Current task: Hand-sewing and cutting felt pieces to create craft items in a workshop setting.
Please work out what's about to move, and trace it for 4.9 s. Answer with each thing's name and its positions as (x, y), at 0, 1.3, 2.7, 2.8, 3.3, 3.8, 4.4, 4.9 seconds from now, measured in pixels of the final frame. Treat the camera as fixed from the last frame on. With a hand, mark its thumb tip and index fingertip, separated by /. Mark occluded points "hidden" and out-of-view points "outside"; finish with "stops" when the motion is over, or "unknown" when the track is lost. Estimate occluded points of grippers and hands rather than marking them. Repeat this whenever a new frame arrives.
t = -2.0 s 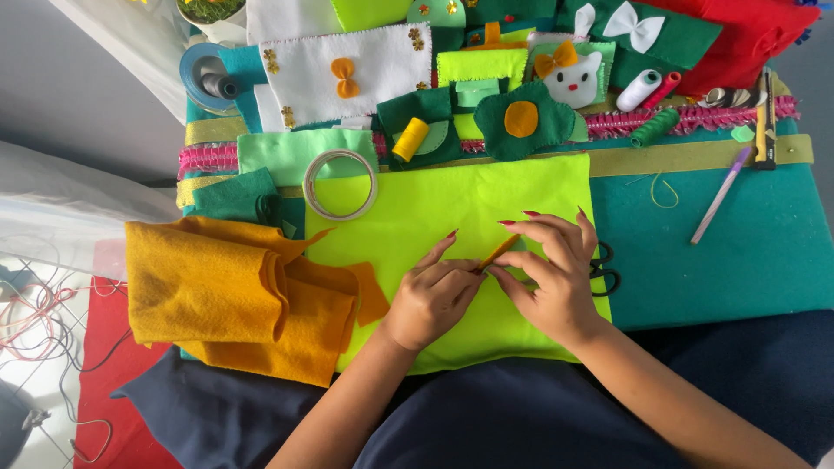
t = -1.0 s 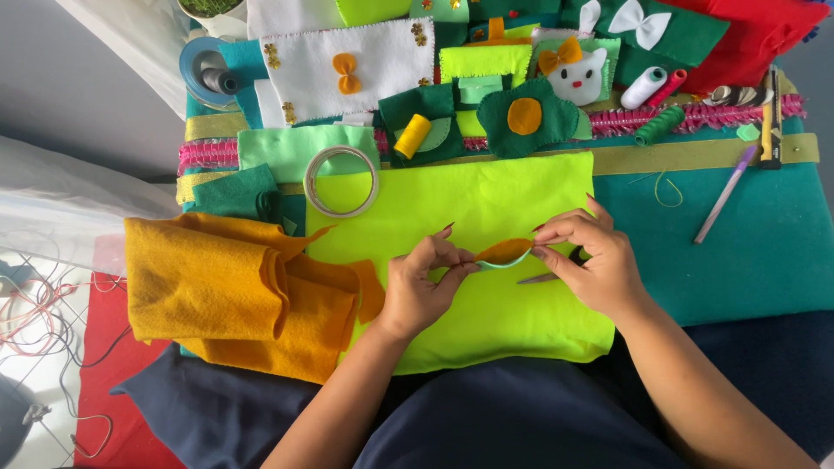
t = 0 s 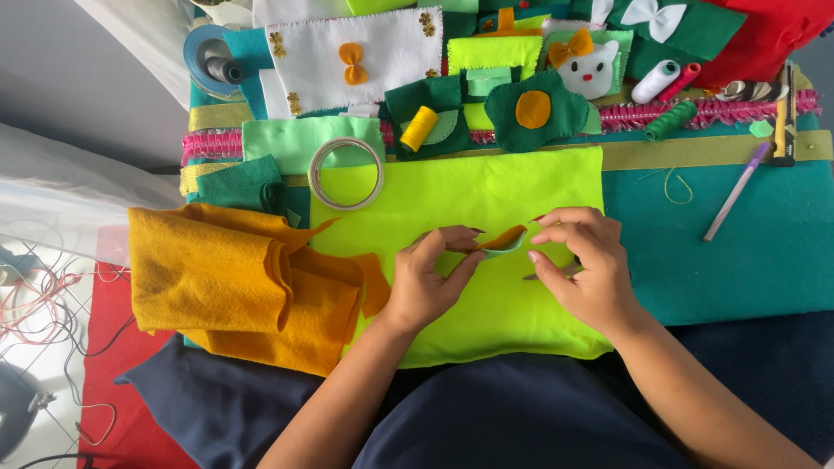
left hand: (477, 253)/(476, 236) (484, 255)/(485, 245) (476, 249)/(478, 229) (475, 245)/(475, 225) (471, 248)/(473, 225) (469, 248)/(482, 225) (488, 272)/(493, 227) (475, 271)/(489, 226)
right hand: (534, 248)/(534, 244) (504, 242)/(507, 238) (517, 249)/(513, 242) (516, 255)/(506, 252) (509, 253)/(496, 257) (491, 264)/(490, 254) (501, 261)/(502, 257) (502, 280)/(501, 262)

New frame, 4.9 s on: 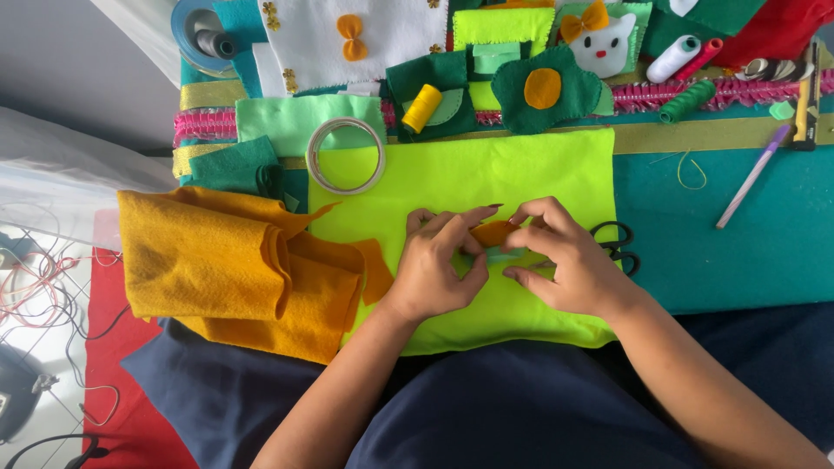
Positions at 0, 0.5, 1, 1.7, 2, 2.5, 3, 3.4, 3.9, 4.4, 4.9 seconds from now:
orange and mint felt half-circle: (494, 241) (493, 239) (495, 246) (500, 253) (500, 250) (496, 248) (497, 239) (500, 242) (508, 238) (509, 237) (516, 248)
left hand: (478, 259)/(494, 213) (478, 257)/(490, 206) (477, 239)/(492, 218) (494, 249)/(505, 223) (492, 245)/(498, 217) (497, 248)/(498, 223) (493, 247)/(497, 217) (496, 251)/(500, 238) (485, 244)/(497, 223) (488, 244)/(497, 232) (490, 248)/(498, 238)
right hand: (506, 269)/(505, 250) (502, 251)/(494, 248) (506, 247)/(506, 247) (507, 242)/(501, 230) (514, 251)/(514, 223) (513, 251)/(515, 249) (508, 248)/(516, 241) (515, 237)/(517, 232) (522, 235)/(528, 228) (529, 235)/(528, 234) (494, 270)/(516, 242)

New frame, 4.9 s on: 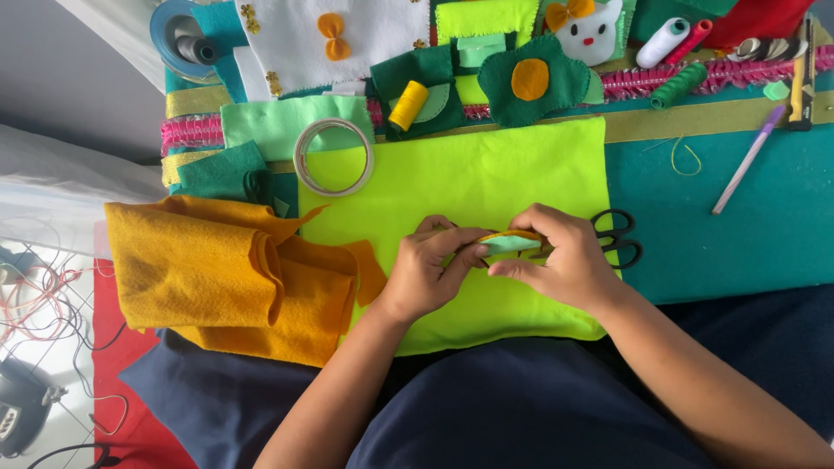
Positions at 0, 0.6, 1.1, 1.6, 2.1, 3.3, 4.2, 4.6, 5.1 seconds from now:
orange and mint felt half-circle: (509, 242) (480, 224) (494, 226) (485, 218) (474, 217) (497, 200) (499, 224) (495, 249) (494, 244)
left hand: (483, 244)/(490, 233) (449, 227)/(463, 227) (467, 227)/(472, 230) (452, 225)/(463, 215) (443, 225)/(454, 217) (475, 205)/(481, 201) (477, 233)/(484, 225) (471, 261)/(479, 236) (477, 260)/(479, 229)
right hand: (488, 266)/(509, 236) (587, 179)/(588, 181) (515, 224)/(534, 232) (542, 201)/(554, 224) (535, 210)/(544, 206) (509, 232)/(523, 172) (512, 248)/(516, 200) (519, 270)/(518, 228) (531, 269)/(530, 233)

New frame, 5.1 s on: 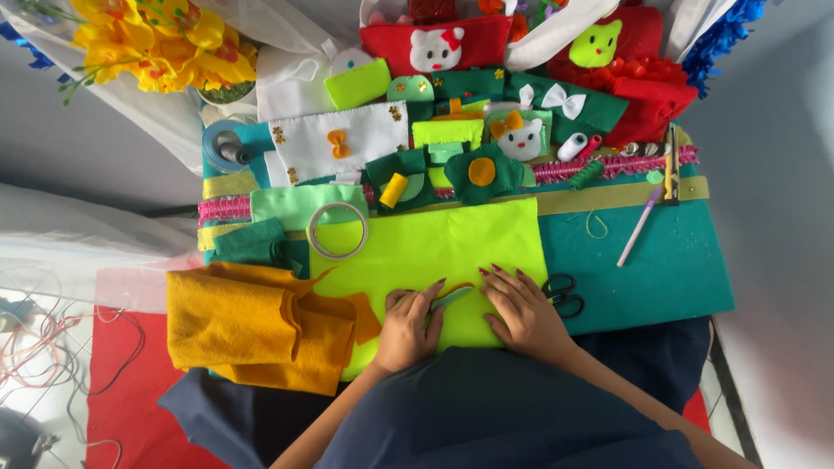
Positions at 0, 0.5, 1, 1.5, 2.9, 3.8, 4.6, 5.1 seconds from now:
orange and mint felt half-circle: (452, 294) (454, 299) (460, 300) (472, 294) (470, 273) (472, 276) stops
left hand: (440, 307)/(440, 284) (440, 309)/(439, 283) (445, 310)/(446, 281) (458, 305)/(453, 270) (466, 277)/(460, 272) (454, 278)/(466, 274) (451, 288)/(465, 283) (466, 280)/(466, 277)
right hand: (480, 312)/(477, 286) (594, 359)/(565, 368) outside (786, 360)/(793, 358) (493, 265)/(488, 263) (513, 239)/(514, 239) (494, 269)/(497, 266) (496, 267)/(501, 266)

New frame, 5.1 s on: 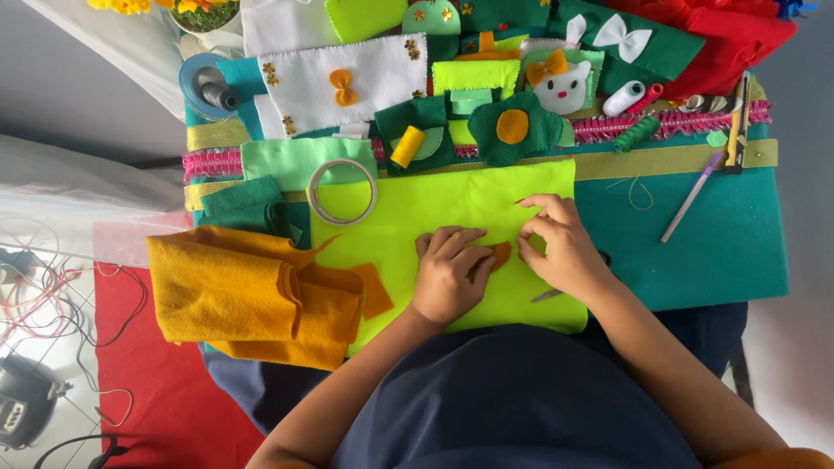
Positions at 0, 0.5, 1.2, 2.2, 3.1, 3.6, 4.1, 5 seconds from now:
black-handled scissors: (556, 292) (556, 292) (585, 253) (558, 264) (557, 265) (561, 262) (635, 228) (618, 251)
needle with yellow-green thread: (640, 194) (640, 194) (640, 194) (640, 194) (640, 194) (640, 194) (640, 194) (623, 177)
left hand: (489, 254)/(489, 251) (492, 257)/(491, 236) (490, 258)/(490, 236) (493, 255)/(494, 235) (494, 259)/(494, 234) stops
right hand: (521, 240)/(527, 239) (558, 228)/(564, 230) (598, 265)/(597, 241) (572, 278)/(568, 262) (576, 276)/(571, 264) (575, 275)/(574, 263) (635, 242)/(644, 245) (630, 164)/(635, 170)

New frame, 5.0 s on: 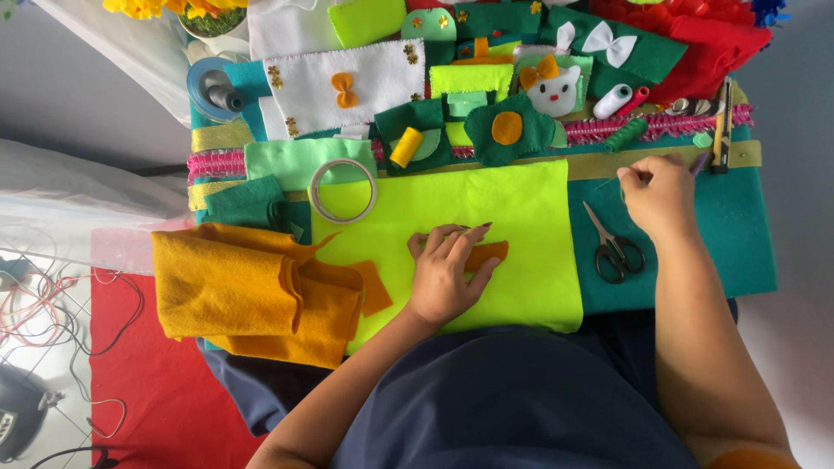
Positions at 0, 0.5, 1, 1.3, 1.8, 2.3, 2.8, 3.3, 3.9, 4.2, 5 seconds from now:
needle with yellow-green thread: (615, 180) (532, 240) (528, 243) (533, 235) (512, 244) (503, 250) (508, 242) (508, 240) (573, 244) hidden hidden
left hand: (494, 258)/(485, 230) (522, 264)/(507, 222) (498, 244)/(498, 267) (497, 244)/(500, 259) (488, 245)/(493, 236) (494, 256)/(502, 238) (497, 248)/(499, 249) (495, 248)/(496, 250) (490, 249)/(494, 250) (488, 246)/(491, 246) (487, 244)/(482, 259)
right hand: (622, 168)/(627, 174) (534, 237)/(540, 253) (563, 230)/(569, 251) (563, 227)/(572, 251) (525, 248)/(530, 258) (508, 263)/(516, 265) (523, 238)/(523, 239) (519, 240)/(518, 238) (595, 244)/(593, 253) (822, 207)/(821, 207) (518, 253)/(501, 236)

